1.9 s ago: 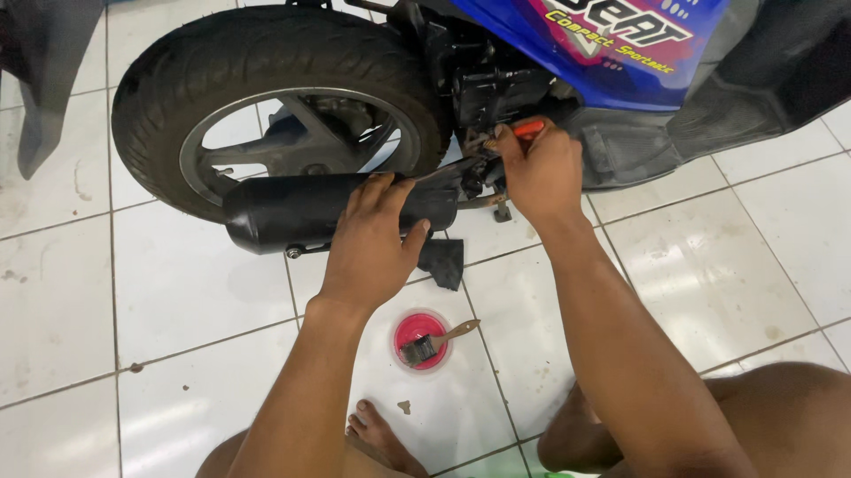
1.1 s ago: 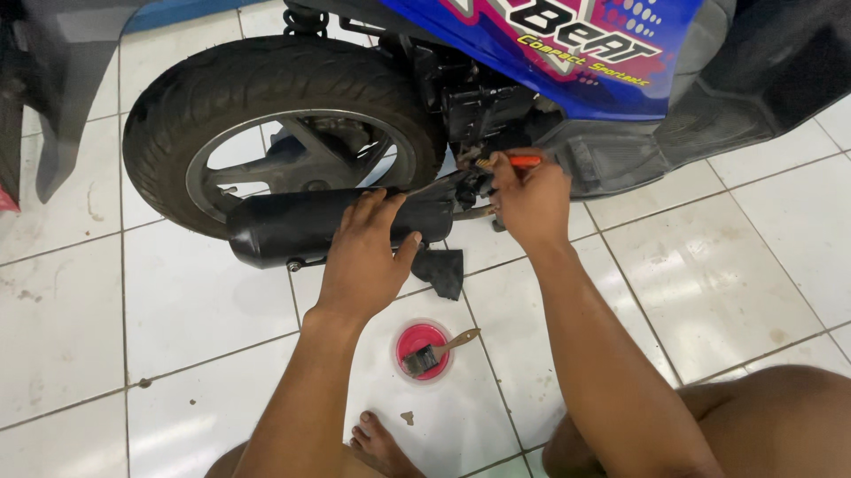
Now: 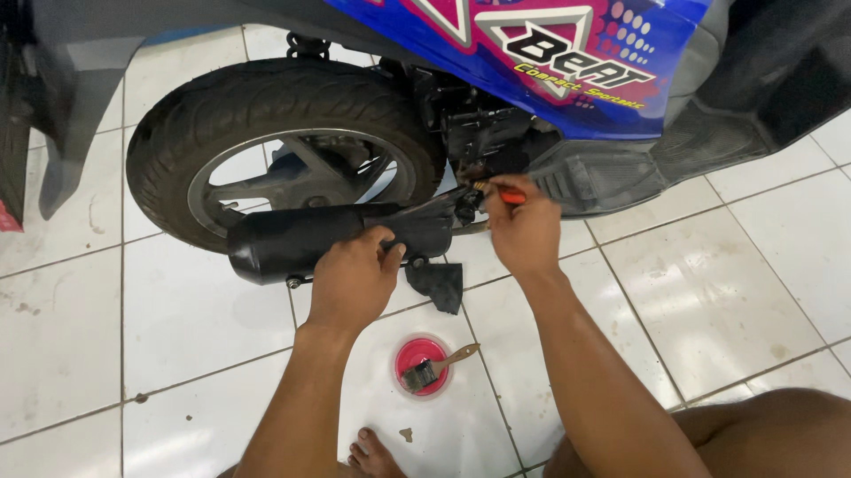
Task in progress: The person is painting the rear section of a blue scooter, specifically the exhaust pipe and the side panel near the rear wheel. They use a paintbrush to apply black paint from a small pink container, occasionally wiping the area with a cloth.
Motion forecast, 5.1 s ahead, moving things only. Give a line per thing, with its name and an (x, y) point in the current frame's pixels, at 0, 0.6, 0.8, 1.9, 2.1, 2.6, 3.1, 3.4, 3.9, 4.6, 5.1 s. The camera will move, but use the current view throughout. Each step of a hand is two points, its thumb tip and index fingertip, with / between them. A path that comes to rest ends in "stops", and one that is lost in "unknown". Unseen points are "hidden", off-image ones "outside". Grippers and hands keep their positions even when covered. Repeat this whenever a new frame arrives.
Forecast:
paintbrush with red-orange handle: (493, 191) (498, 192) (504, 198) (496, 199) (503, 199) (492, 200) (478, 220) (475, 223) (484, 213) (521, 225) (546, 246)
dark gray cloth: (437, 284) (437, 284) (437, 284) (433, 293) (439, 294) (402, 249) (369, 188) (360, 198) (387, 190) (472, 177) (476, 182)
left hand: (396, 251)/(392, 242) (439, 300)/(435, 306) (454, 301)/(450, 300) (430, 317)/(437, 301) (430, 317)/(426, 288) (420, 269)/(379, 244) (365, 207)/(341, 188) (357, 219)/(339, 201) (391, 207)/(379, 193) (477, 180)/(460, 182) (475, 204)/(473, 180)
right hand: (488, 192)/(488, 187) (493, 200)/(491, 193) (499, 204)/(498, 197) (493, 205)/(490, 196) (500, 203)/(498, 197) (484, 207)/(482, 195) (485, 227)/(464, 213) (482, 227)/(458, 213) (488, 220)/(468, 208) (522, 243)/(506, 226) (552, 276)/(539, 258)

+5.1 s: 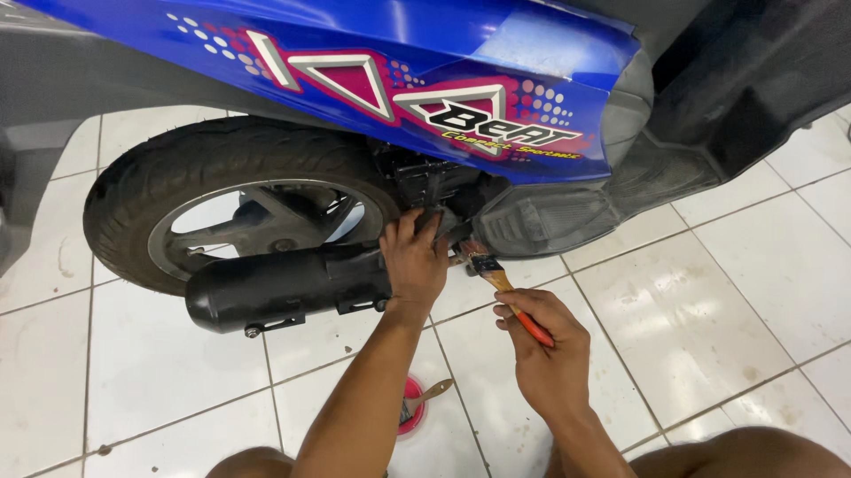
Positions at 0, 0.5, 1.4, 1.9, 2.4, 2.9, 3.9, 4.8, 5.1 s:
paintbrush with red-orange handle: (503, 287) (515, 290) (513, 277) (518, 278) (512, 278) (515, 272) (527, 278) (526, 264) (518, 264)
dark gray cloth: (439, 220) (431, 216) (436, 219) (437, 223) (433, 215) (427, 223) (417, 216) hidden hidden
left hand: (442, 239)/(439, 216) (428, 216)/(421, 221) (437, 242)/(439, 213) (431, 240)/(431, 209) (454, 252)/(451, 213) (452, 260)/(452, 221) (403, 259)/(401, 208) (422, 160)/(406, 127) (404, 141)/(403, 123)
right hand: (510, 317)/(496, 299) (518, 316)/(510, 306) (519, 295)/(517, 283) (524, 296)/(520, 284) (517, 296)/(515, 284) (520, 290)/(520, 279) (531, 301)/(534, 285) (534, 280)/(538, 262) (528, 287)/(531, 267)

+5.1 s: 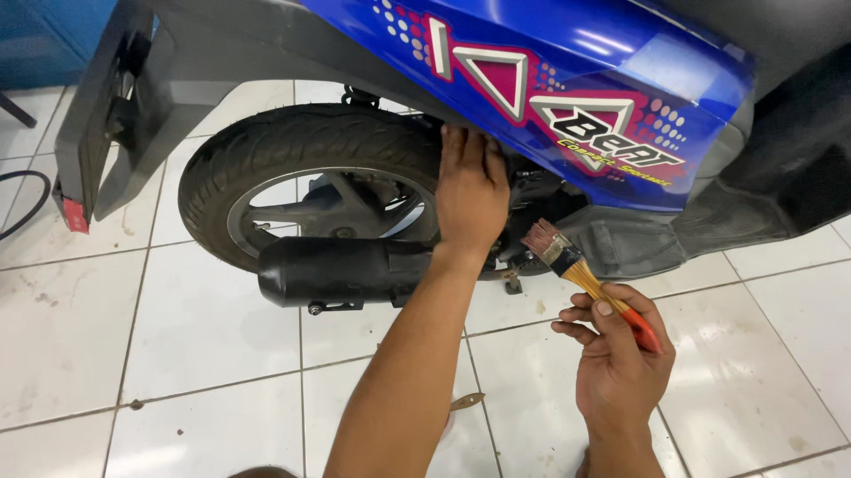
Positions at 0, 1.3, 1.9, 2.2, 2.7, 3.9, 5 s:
paintbrush with red-orange handle: (590, 284) (613, 296) (625, 301) (567, 290) (511, 272) (507, 322) (486, 296)
dark gray cloth: hidden hidden (477, 226) (399, 236) (389, 250) (379, 278) (392, 234)
left hand: (490, 149)/(489, 133) (516, 161)/(503, 130) (462, 255)/(474, 219) (391, 259)/(389, 234) (379, 271)/(374, 249) (417, 312)/(429, 281) (376, 269)/(387, 237)
right hand: (600, 308)/(604, 289) (624, 320)/(627, 303) (635, 323)/(637, 306) (577, 301)/(573, 290) (507, 275)/(507, 261) (516, 328)/(508, 317) (480, 293)/(479, 282)

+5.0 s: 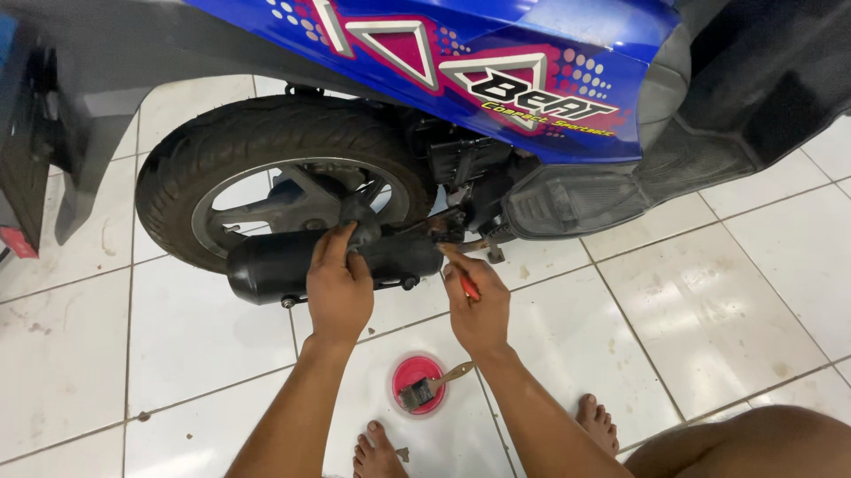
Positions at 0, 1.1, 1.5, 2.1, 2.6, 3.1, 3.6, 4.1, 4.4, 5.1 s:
paintbrush with red-orange handle: (455, 266) (491, 240) (518, 263) (525, 261) (516, 257) (481, 234) (466, 225) (471, 216) (479, 196) (475, 215)
dark gray cloth: (358, 218) (424, 223) (455, 201) (443, 199) (439, 204) (411, 232) (401, 228) (410, 227) (410, 230) (401, 214)
left hand: (347, 254)/(353, 221) (412, 253)/(421, 224) (473, 232)/(474, 199) (478, 237)/(477, 194) (479, 240)/(479, 191) (397, 246)/(401, 210) (395, 243)/(395, 205) (404, 243)/(405, 206) (401, 246)/(402, 205) (392, 233)/(386, 196)
right hand: (449, 264)/(447, 253) (485, 250)/(479, 235) (520, 280)/(514, 263) (527, 276)/(525, 262) (516, 272)/(513, 259) (455, 240)/(467, 237) (445, 219)/(455, 222) (450, 211)/(460, 216) (466, 177)/(482, 187) (458, 205)/(468, 211)

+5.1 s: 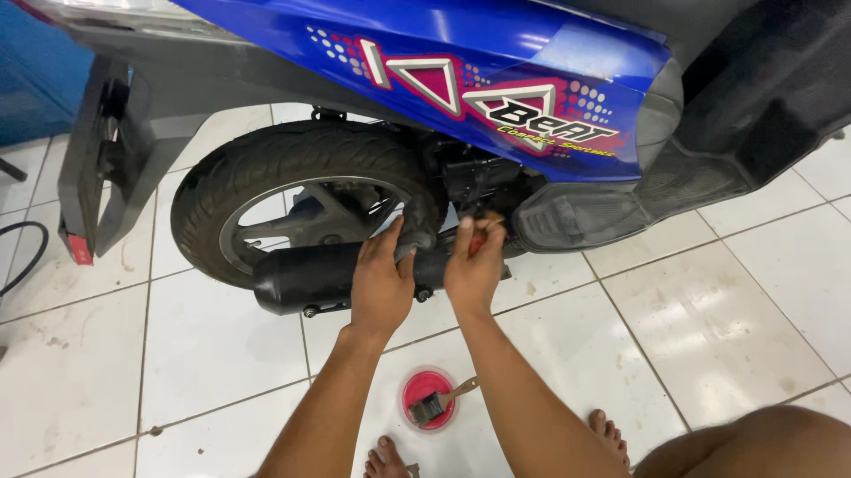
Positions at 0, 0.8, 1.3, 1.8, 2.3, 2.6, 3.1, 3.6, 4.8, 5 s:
paintbrush with red-orange handle: (484, 231) (532, 303) (535, 285) (546, 289) (576, 287) (584, 283) (524, 328) (455, 382) stops
dark gray cloth: (415, 230) (494, 216) (487, 212) (496, 211) (495, 213) (471, 229) (417, 327) (410, 356) (412, 362) (414, 362)
left hand: (406, 248)/(401, 213) (490, 227)/(496, 203) (492, 238)/(496, 212) (496, 249)/(497, 212) (487, 237)/(498, 200) (458, 254)/(469, 229) (396, 339)/(404, 340) (388, 377)/(396, 370) (389, 384)/(397, 380) (391, 383)/(399, 381)
right hand: (468, 221)/(477, 227) (518, 331)/(515, 333) (534, 307)/(534, 296) (546, 308)/(552, 299) (589, 304)/(585, 290) (601, 296)/(591, 284) (535, 324)/(528, 325) (449, 385)/(446, 382) (439, 388)/(438, 385) (439, 386)/(438, 383)

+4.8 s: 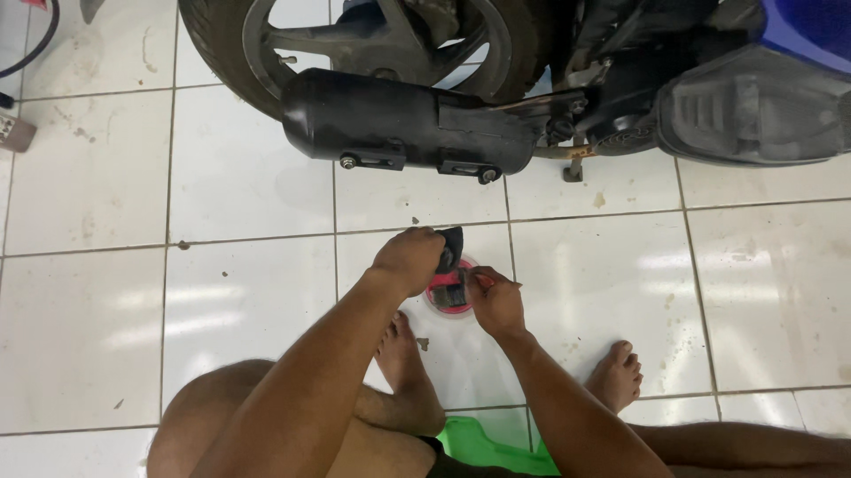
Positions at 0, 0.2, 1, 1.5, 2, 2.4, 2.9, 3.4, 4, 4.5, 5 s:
paintbrush with red-orange handle: (481, 279) (483, 278) (486, 281) (478, 282) (480, 281) (484, 281) (558, 238) (796, 152) (801, 129) (782, 133) (758, 138)
dark gray cloth: (449, 247) (452, 247) (451, 245) (449, 244) (450, 244) (452, 242) (490, 212) (572, 141) (618, 109) (626, 114) (630, 121)
left hand: (420, 263)/(428, 261) (422, 263)/(431, 262) (421, 260)/(434, 257) (421, 259)/(431, 254) (420, 258)/(432, 254) (422, 256)/(433, 255) (462, 225)/(476, 223) (553, 163)/(558, 144) (593, 129)/(605, 104) (602, 136)/(621, 108) (601, 136)/(620, 111)
right hand: (469, 279)/(468, 275) (470, 277)/(469, 274) (476, 277)/(475, 280) (468, 286)/(470, 278) (469, 284)/(470, 276) (484, 277)/(482, 277) (574, 234)/(568, 245) (825, 155)/(814, 159) (827, 130)/(817, 128) (808, 132)/(791, 132) (770, 139)/(761, 132)

